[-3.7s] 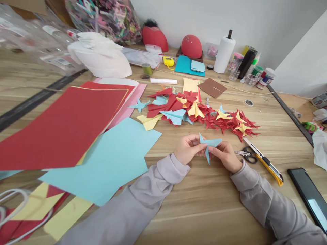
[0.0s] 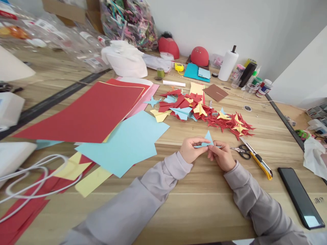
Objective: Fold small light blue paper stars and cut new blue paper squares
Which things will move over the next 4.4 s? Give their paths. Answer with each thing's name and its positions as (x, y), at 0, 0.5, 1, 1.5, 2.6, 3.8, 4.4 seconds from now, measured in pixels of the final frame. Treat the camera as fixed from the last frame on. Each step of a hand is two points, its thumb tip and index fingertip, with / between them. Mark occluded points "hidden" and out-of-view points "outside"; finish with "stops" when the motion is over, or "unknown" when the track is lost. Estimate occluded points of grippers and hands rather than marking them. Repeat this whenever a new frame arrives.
light blue folded paper star: (208, 140) (207, 139) (207, 138) (209, 138) (205, 135) (203, 133) (205, 136)
left hand: (211, 147)/(211, 144) (211, 145)/(208, 141) (210, 144)/(208, 141) (208, 139)/(208, 138) (205, 128)/(207, 132) (205, 133)/(205, 130) (206, 138)/(207, 135)
right hand: (209, 146)/(210, 153) (209, 145)/(207, 149) (208, 146)/(207, 151) (209, 144)/(208, 150) (210, 141)/(209, 141) (207, 143)/(208, 135) (209, 138)/(209, 135)

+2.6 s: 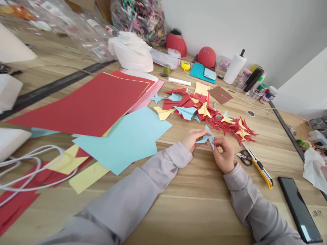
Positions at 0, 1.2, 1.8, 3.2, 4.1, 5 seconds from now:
left hand: (210, 131)/(211, 135) (210, 137)/(209, 133) (209, 141)/(210, 138) (212, 140)/(211, 136) (212, 140)/(204, 135) (212, 142)/(207, 135)

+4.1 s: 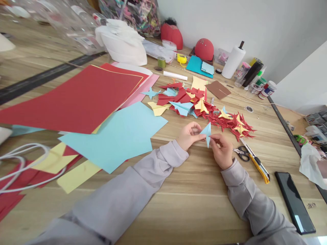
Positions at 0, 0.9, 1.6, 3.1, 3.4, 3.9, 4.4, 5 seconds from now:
left hand: (209, 136)/(200, 131) (209, 139)/(204, 131) (210, 139)/(204, 132) stops
right hand: (211, 139)/(208, 138) (209, 138)/(209, 138) (212, 137)/(208, 142) (208, 139)/(207, 139) (208, 138)/(208, 141) (211, 136)/(209, 140) (208, 138)/(207, 144) (204, 141)/(206, 145)

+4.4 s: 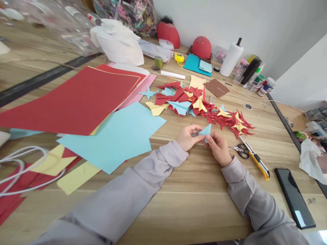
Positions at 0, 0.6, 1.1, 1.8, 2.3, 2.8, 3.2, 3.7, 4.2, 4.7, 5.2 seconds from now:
left hand: (209, 138)/(204, 133) (208, 136)/(203, 133) (207, 133)/(202, 129) (205, 133)/(203, 122) (208, 135)/(207, 130) (206, 135)/(205, 133) (208, 136)/(204, 132) (207, 136)/(204, 130) (208, 139)/(207, 134) (207, 136)/(205, 133) (205, 133)/(205, 130)
right hand: (207, 136)/(206, 142) (202, 139)/(205, 143) (211, 134)/(205, 142) (211, 133)/(209, 135) (209, 135)/(209, 132) (210, 135)/(208, 133) (208, 135)/(206, 138) (210, 134)/(207, 139) (207, 136)/(207, 139) (203, 139)/(204, 140) (205, 138)/(204, 140)

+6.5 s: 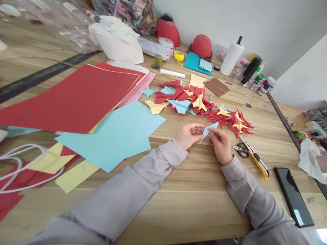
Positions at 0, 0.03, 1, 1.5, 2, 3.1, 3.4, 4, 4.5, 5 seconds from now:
left hand: (208, 138)/(206, 128) (208, 139)/(206, 128) (209, 135)/(208, 131) (208, 135)/(208, 132) (208, 135)/(208, 132) (206, 135)/(210, 134) (205, 136)/(209, 135) (209, 136)/(203, 134) (209, 137)/(198, 133) (207, 135)/(200, 132)
right hand: (210, 133)/(208, 130) (210, 133)/(208, 130) (210, 133)/(210, 132) (210, 133)/(209, 132) (210, 133)/(209, 132) (210, 133)/(210, 131) (209, 134)/(208, 133) (209, 136)/(207, 134) (207, 136)/(208, 133) (206, 136)/(207, 141)

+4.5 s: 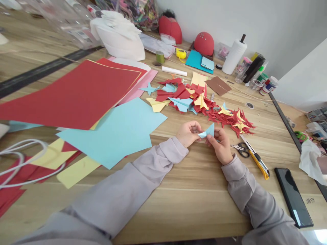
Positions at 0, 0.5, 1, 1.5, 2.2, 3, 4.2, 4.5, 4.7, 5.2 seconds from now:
left hand: (210, 136)/(200, 132) (209, 134)/(202, 131) (206, 125)/(205, 129) (209, 133)/(204, 130) (209, 132)/(206, 128) (211, 137)/(208, 130) (208, 134)/(206, 132) (208, 134)/(206, 133) (207, 131)/(206, 125) (209, 131)/(205, 129)
right hand: (208, 135)/(209, 132) (208, 135)/(208, 139) stops

